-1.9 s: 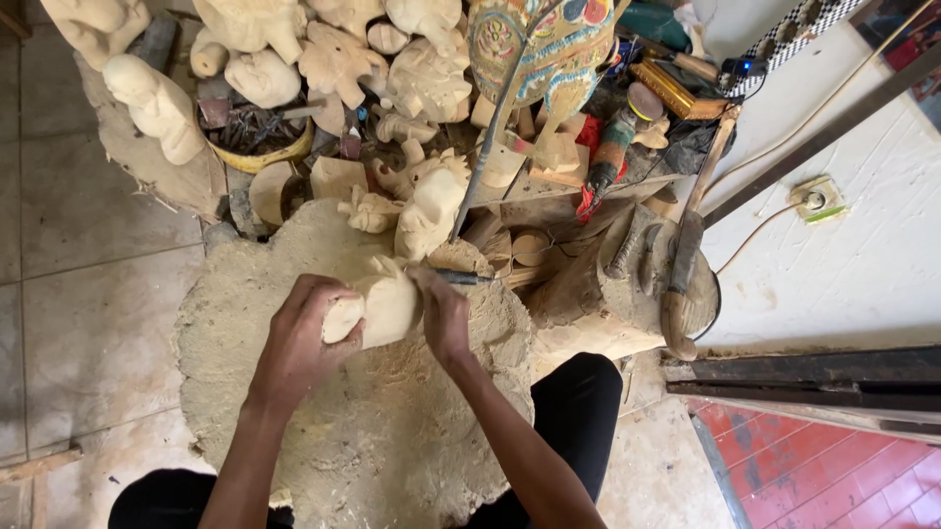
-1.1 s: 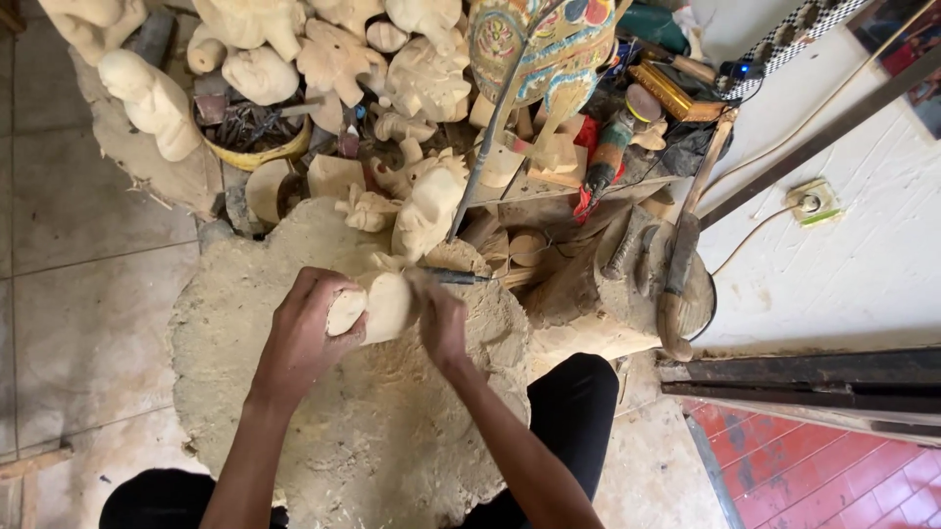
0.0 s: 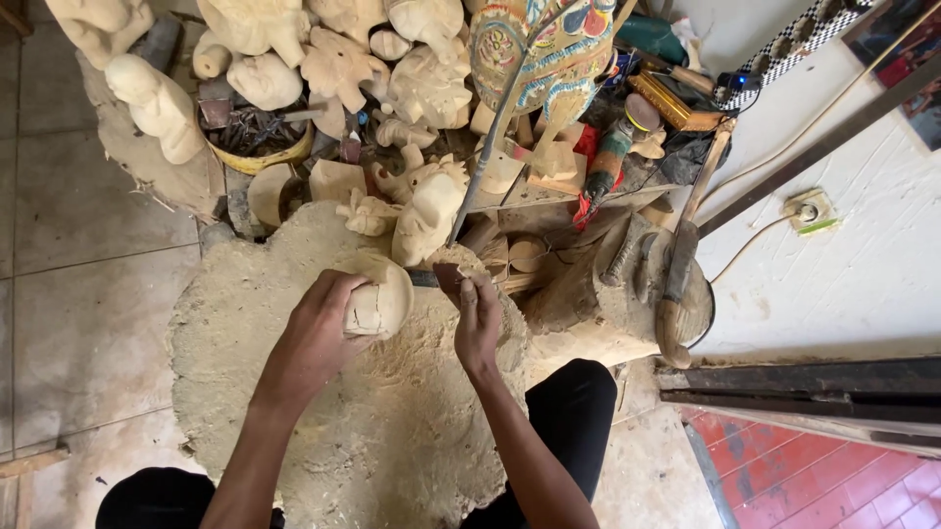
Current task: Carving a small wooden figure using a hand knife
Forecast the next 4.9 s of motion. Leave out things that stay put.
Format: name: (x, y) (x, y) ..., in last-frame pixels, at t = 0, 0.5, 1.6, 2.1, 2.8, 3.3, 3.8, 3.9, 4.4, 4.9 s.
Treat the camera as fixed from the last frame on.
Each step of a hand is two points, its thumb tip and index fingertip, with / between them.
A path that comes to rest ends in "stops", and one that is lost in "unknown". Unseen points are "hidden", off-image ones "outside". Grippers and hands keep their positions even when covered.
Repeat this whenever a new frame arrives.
small pale wooden figure: (376, 300) (370, 300) (395, 285) (396, 286) (390, 285) (383, 286) stops
small piece of sandpaper: (451, 278) (376, 278) (418, 247) (405, 250) hidden hidden hidden hidden hidden (379, 264)
left hand: (380, 336)/(367, 279) (393, 314)/(359, 276) (417, 298)/(381, 252) (419, 298)/(383, 257) (415, 302)/(375, 260) stops
right hand: (469, 282)/(455, 270) (384, 288)/(371, 288) (423, 258)/(417, 249) (419, 256)/(411, 249) (402, 288)/(387, 279) (400, 273)/(382, 268) (390, 277)/(379, 268) (402, 260)/(385, 253) (408, 270)/(393, 264) (386, 280)/(376, 270)

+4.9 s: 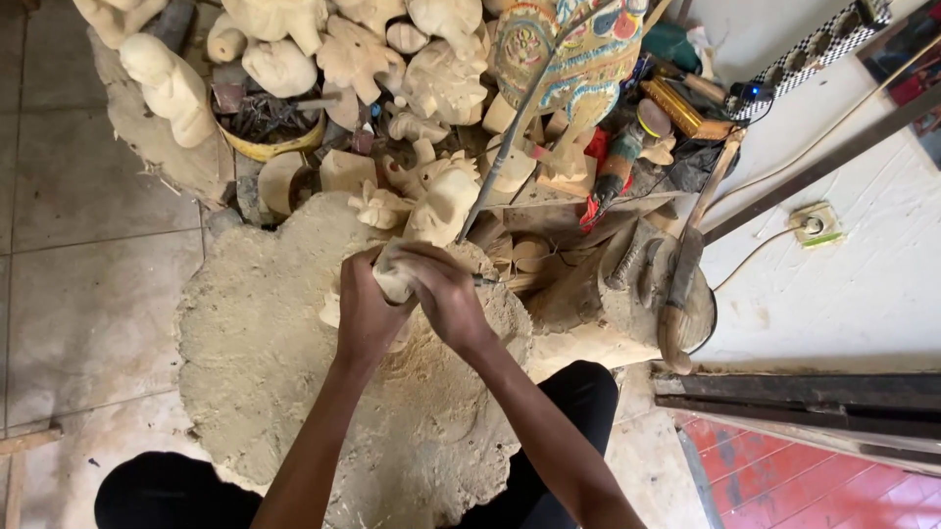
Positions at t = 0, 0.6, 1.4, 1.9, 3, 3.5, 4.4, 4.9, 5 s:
small piece of sandpaper: (394, 259) (395, 261) (395, 265) (426, 264) (412, 247) (405, 252) (438, 264) (423, 281) (431, 272)
left hand: (423, 293)/(382, 252) (419, 293)/(377, 255) (445, 306)/(378, 250) (432, 321)/(400, 247) (417, 290)/(381, 246) (418, 292)/(379, 246) (423, 298)/(390, 244) stops
right hand: (400, 275)/(390, 265) (390, 286)/(379, 270) (402, 282)/(395, 264) (427, 268)/(418, 257) (420, 264)/(397, 254) (411, 270)/(394, 261) (434, 271)/(421, 260) (417, 280)/(406, 269) (427, 270)/(418, 261)

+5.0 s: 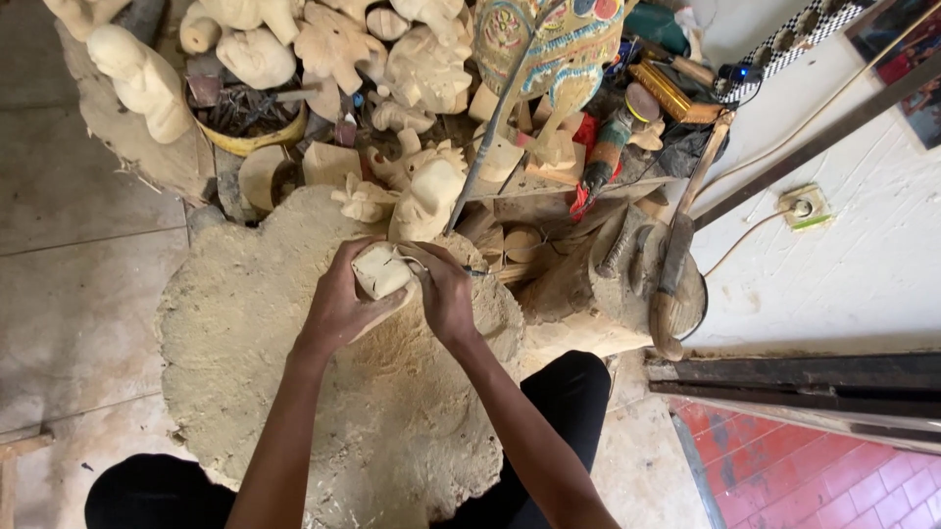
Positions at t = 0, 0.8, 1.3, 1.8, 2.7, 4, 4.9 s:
small pale wooden figure: (381, 273) (377, 272) (376, 271) (371, 260) stops
small piece of sandpaper: (415, 264) (421, 305) stops
black rotary carving handpiece: (470, 272) (427, 266) (438, 253) (457, 246) (428, 274) (418, 278) (415, 283)
left hand: (408, 295)/(377, 239) (403, 292)/(377, 234) (404, 291)/(375, 233) (399, 279)/(370, 221) (400, 276)/(370, 222) (398, 272)/(362, 222) (397, 272)/(361, 220)
right hand: (412, 263)/(402, 253) (434, 275)/(432, 256) (457, 270)/(456, 249) (448, 284)/(463, 254) (429, 315)/(441, 257) (410, 295)/(408, 271) (410, 298)/(402, 267)

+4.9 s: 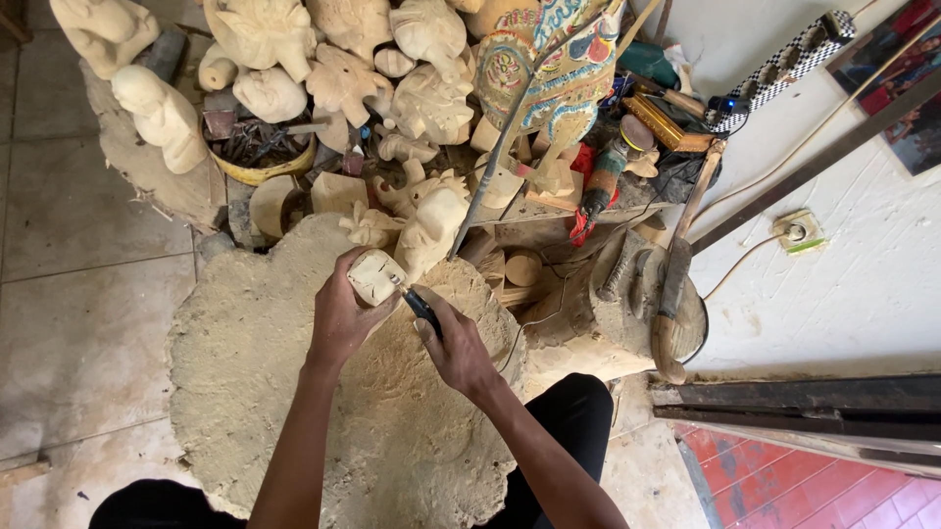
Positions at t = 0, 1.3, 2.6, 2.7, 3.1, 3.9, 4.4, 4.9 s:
right hand: (416, 322)/(408, 292) (428, 313)/(420, 283) (423, 314)/(409, 291) (420, 318)/(405, 296) (416, 320)/(407, 306) (413, 313)/(412, 307) stops

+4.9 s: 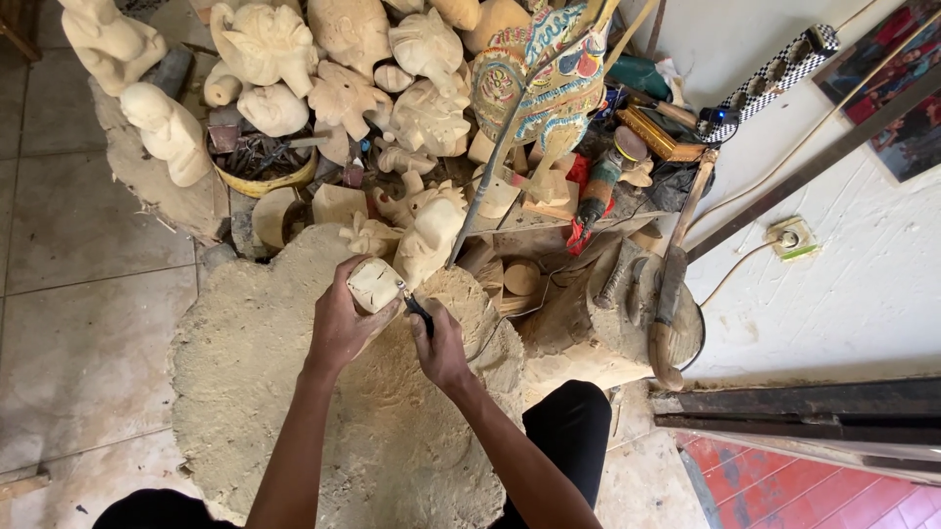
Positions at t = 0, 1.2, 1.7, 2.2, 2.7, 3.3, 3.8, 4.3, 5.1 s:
black rotary carving handpiece: (418, 310) (423, 305) (430, 293) (426, 294) stops
left hand: (402, 305)/(367, 256) (402, 307)/(368, 257) (381, 314)/(385, 246) (402, 314)/(378, 253) (400, 319)/(384, 256) (400, 316)/(385, 254) (403, 318)/(387, 253) (404, 325)/(386, 256) (403, 330)/(385, 259)
right hand: (413, 321)/(411, 320) (417, 315)/(416, 302) (428, 298)/(422, 286) (421, 295)/(414, 291) (415, 296)/(411, 300) stops

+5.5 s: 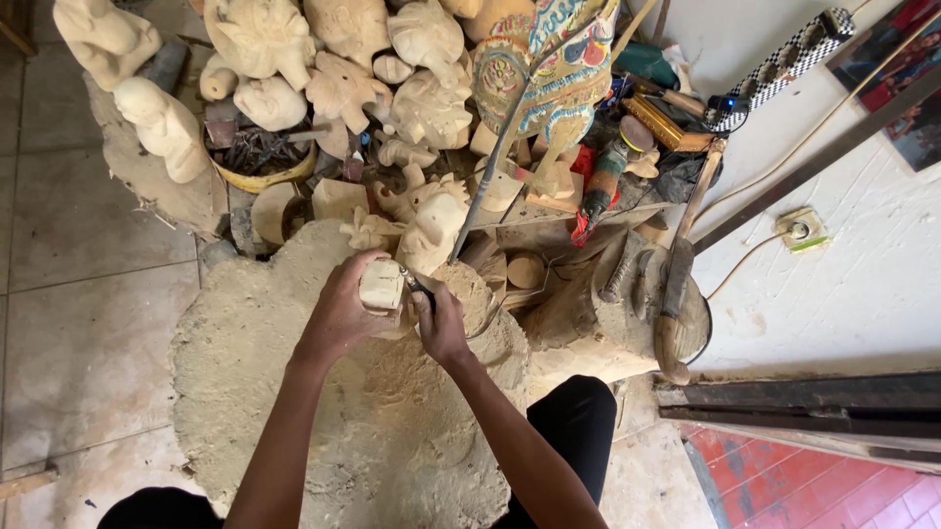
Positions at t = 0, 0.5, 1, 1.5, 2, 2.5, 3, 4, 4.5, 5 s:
right hand: (418, 291)/(414, 287) (418, 299)/(415, 298) (417, 296)/(412, 290) (415, 300)/(411, 290) (425, 303)/(422, 291) (424, 308)/(420, 302) (422, 309)/(418, 303) (420, 311)/(415, 304) (425, 300)/(421, 294) (427, 295)/(422, 292)

